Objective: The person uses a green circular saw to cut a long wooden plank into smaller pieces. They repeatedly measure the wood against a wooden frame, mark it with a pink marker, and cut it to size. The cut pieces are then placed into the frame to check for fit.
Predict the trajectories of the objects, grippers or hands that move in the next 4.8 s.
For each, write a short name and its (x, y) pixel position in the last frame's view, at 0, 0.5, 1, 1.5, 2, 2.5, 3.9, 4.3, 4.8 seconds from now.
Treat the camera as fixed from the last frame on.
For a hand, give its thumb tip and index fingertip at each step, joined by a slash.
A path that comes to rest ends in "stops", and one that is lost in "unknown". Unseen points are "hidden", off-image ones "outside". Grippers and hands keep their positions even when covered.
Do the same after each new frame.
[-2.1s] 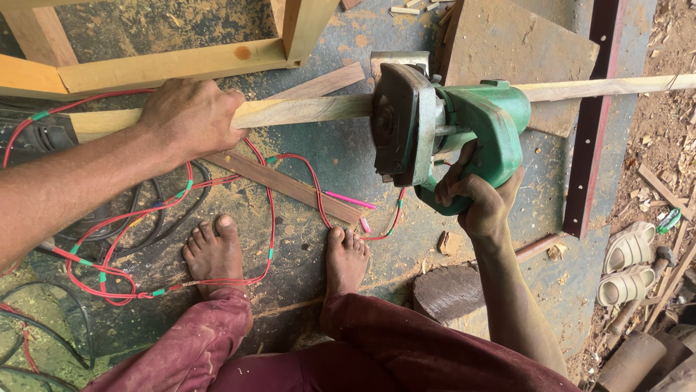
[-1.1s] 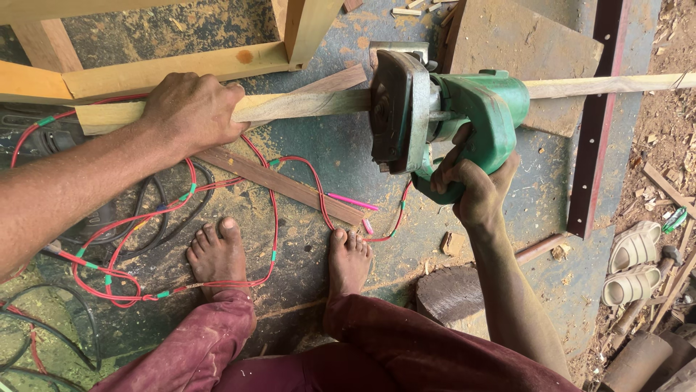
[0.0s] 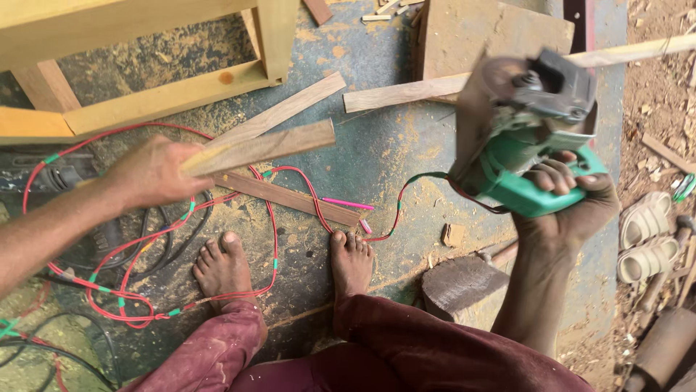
green circular saw: (527, 133) (529, 189) (517, 182) (528, 188) (531, 186) (500, 164) stops
short yellow-streaked wood piece: (239, 154) (249, 170) (276, 146) (263, 130) (277, 121) (276, 128) (261, 129) (263, 128) (260, 108)
short pale wood piece: (277, 114) (277, 114) (277, 114) hidden hidden hidden hidden hidden (258, 129)
left hand: (212, 183)/(202, 166) (247, 194)/(247, 162) (261, 174)/(251, 144) (266, 147)/(250, 125) (278, 139)/(261, 125) (172, 154)/(171, 158) (179, 173)/(178, 180) (178, 173)/(179, 184) (176, 170)/(163, 160)
right hand: (583, 177)/(576, 165) (556, 224)/(566, 219) (542, 217)/(544, 221) (542, 207)/(532, 207) (546, 212)/(528, 216) (556, 201)/(544, 217) (339, 80)/(341, 74) (340, 80)/(341, 73) (349, 77)/(354, 65)

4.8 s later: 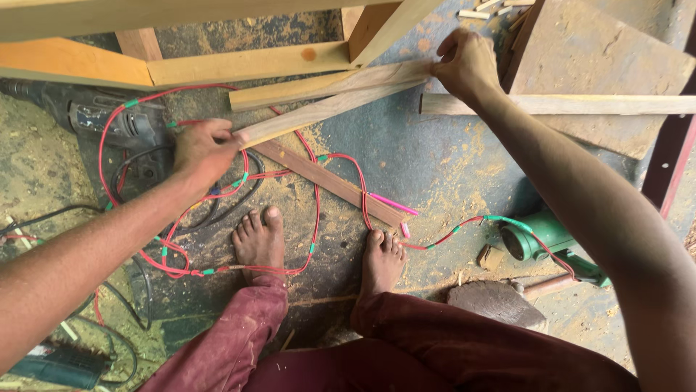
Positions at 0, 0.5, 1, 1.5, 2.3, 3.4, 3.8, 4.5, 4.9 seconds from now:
long wooden plank: (565, 105) (565, 105) (565, 105) (565, 105) (607, 96) (602, 98) (557, 108) (522, 110) (522, 107)
short pale wood piece: (329, 108) (313, 132) (333, 190) (532, 87) (522, 99) (517, 100) (458, 104) (450, 110) (447, 109)
left hand: (243, 134)/(232, 123) (228, 169)/(224, 160) (242, 179)/(240, 171) (427, 94)/(432, 81) (435, 117)/(439, 88) (429, 115)/(429, 95) (372, 116)/(372, 86) (433, 126)/(433, 90) (429, 118)/(425, 101)
right hand: (432, 68)/(440, 56) (376, 129)/(365, 92) (401, 223)/(379, 174) (537, 100)/(541, 76) (530, 113)/(527, 93) (525, 112)/(518, 90) (473, 116)/(465, 95) (460, 120)/(453, 101) (457, 121)/(454, 96)

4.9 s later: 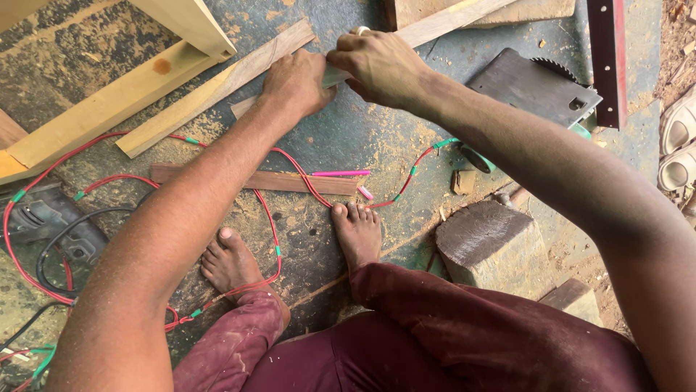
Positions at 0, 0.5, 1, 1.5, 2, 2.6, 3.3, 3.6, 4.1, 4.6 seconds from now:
long wooden plank: (424, 29) (398, 41) (411, 43) (408, 38) (456, 16) (350, 55) (374, 44) (362, 54) (367, 58) (372, 58)
short pale wood piece: (332, 76) (316, 75) (254, 100) (259, 108) (257, 115) (245, 108) (232, 107) (231, 121) stops
pink marker: (341, 173) (341, 173) (341, 173) (341, 173) (341, 173) (341, 173) (340, 171) (403, 103) (377, 75) (389, 77)
left hand: (327, 90)/(316, 74) (283, 110)/(268, 97) (234, 138)/(215, 127) (236, 149)/(220, 143) (231, 149)/(208, 137) (204, 114)/(196, 118) (195, 116)/(181, 117) (214, 149)/(192, 128) (219, 150)/(196, 132) (220, 149)/(197, 131)
right hand: (349, 84)/(331, 60) (419, 55)/(417, 22) (394, 68)/(382, 36) (364, 85)/(350, 53) (357, 85)/(347, 63) (353, 162)/(356, 148) (352, 179)/(346, 170) (399, 108)/(400, 107) (385, 90)/(385, 81) (375, 77)/(375, 69)

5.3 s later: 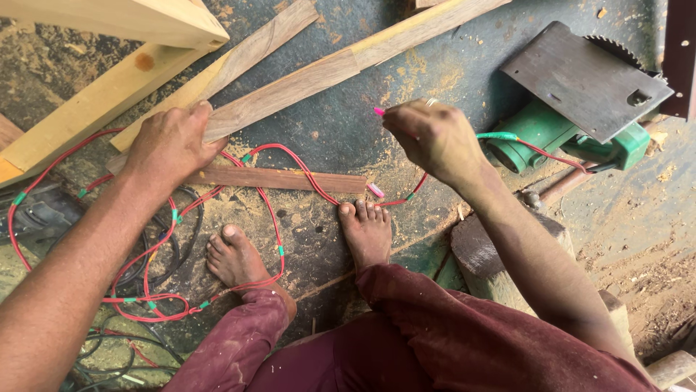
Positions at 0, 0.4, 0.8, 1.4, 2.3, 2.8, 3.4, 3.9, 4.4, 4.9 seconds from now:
green circular saw: (579, 100) (579, 100) (579, 100) (579, 100) (579, 100) (585, 104) (583, 114) (513, 159) (323, 190) (296, 181)
long wooden plank: (370, 50) (373, 51) (369, 49) (341, 64) (343, 73) (359, 82) (361, 82) (329, 51) (341, 39) (339, 48)
short pale wood piece: (239, 113) (242, 110) (239, 108) (243, 118) (304, 189) stops
pink marker: (383, 113) (398, 83) (375, 89) (380, 116) stops
left hand: (226, 141)/(201, 121) (226, 139)/(204, 119) (223, 139)/(200, 119) (229, 150)/(212, 96) (228, 149)/(205, 124) (241, 167)/(221, 165) (242, 159)/(213, 165) (222, 130)/(181, 114) (221, 122)/(197, 106) (230, 128)/(204, 109)
right hand: (388, 125)/(386, 123) (393, 88)/(393, 73) (377, 110)/(378, 104) (380, 112)/(392, 101) (596, 176)/(578, 181) (609, 134)/(576, 144) (619, 145)/(616, 141) (576, 153)/(569, 127) (507, 168)/(495, 128) (479, 164)/(468, 119)

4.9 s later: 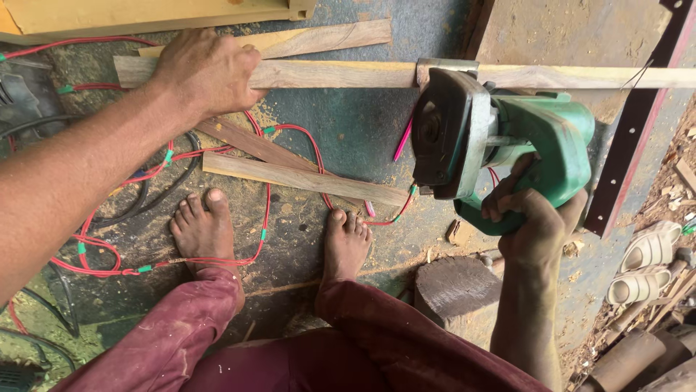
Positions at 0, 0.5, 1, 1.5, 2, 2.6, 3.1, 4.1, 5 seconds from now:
green circular saw: (498, 144) (498, 133) (497, 127) (497, 124) (495, 119) (494, 114) (494, 107) (494, 99) (602, 145)
long wooden plank: (397, 74) (397, 75) (396, 74) (398, 75) (398, 74) (398, 75) (398, 75) (399, 71) (535, 73)
left hand: (261, 96)/(243, 66) (260, 98)/(243, 67) (259, 96)/(242, 63) (259, 95)/(241, 64) (255, 95)/(236, 64) (252, 97)/(236, 65) (257, 97)/(238, 66) (258, 92)/(239, 61) (231, 101)/(208, 72)
right hand: (518, 198)/(515, 163) (514, 190)/(512, 158) (512, 185)/(513, 145) (513, 180)/(513, 141) (508, 180)/(504, 156) (505, 178)/(501, 153) (504, 170)/(503, 138) (502, 158)/(496, 140) (637, 206)/(635, 188)

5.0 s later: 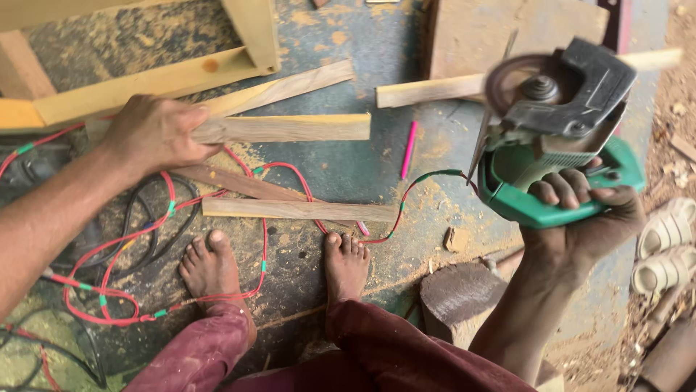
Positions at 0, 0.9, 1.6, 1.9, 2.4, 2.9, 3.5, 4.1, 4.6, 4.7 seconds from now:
green circular saw: (557, 133) (515, 183) (519, 190) stops
long wooden plank: (473, 85) (473, 85) (473, 85) (473, 85) (491, 80) (516, 77) (526, 80) (526, 86) (517, 91) (518, 91)
short grainy wood piece: (239, 128) (268, 166) (391, 162) (464, 143) (609, 72) (424, 93) (418, 97) (418, 96) (415, 101) (416, 102)
left hand: (219, 148)/(196, 127) (254, 183)/(247, 159) (366, 198)/(357, 173) (431, 166)/(408, 192) (377, 109)/(375, 92) (308, 96)/(321, 97) (312, 103)/(323, 91) (310, 105)/(326, 91) (313, 107)/(326, 97) (313, 108)/(326, 97)
right hand: (600, 186)/(594, 169) (555, 212)/(556, 216) (518, 239)/(509, 227) (463, 157)/(451, 142) (629, 61)/(644, 36) (422, 110)/(416, 81) (416, 112)/(408, 86) (420, 114)/(412, 83) (416, 118)/(407, 88) (413, 120)/(406, 89)

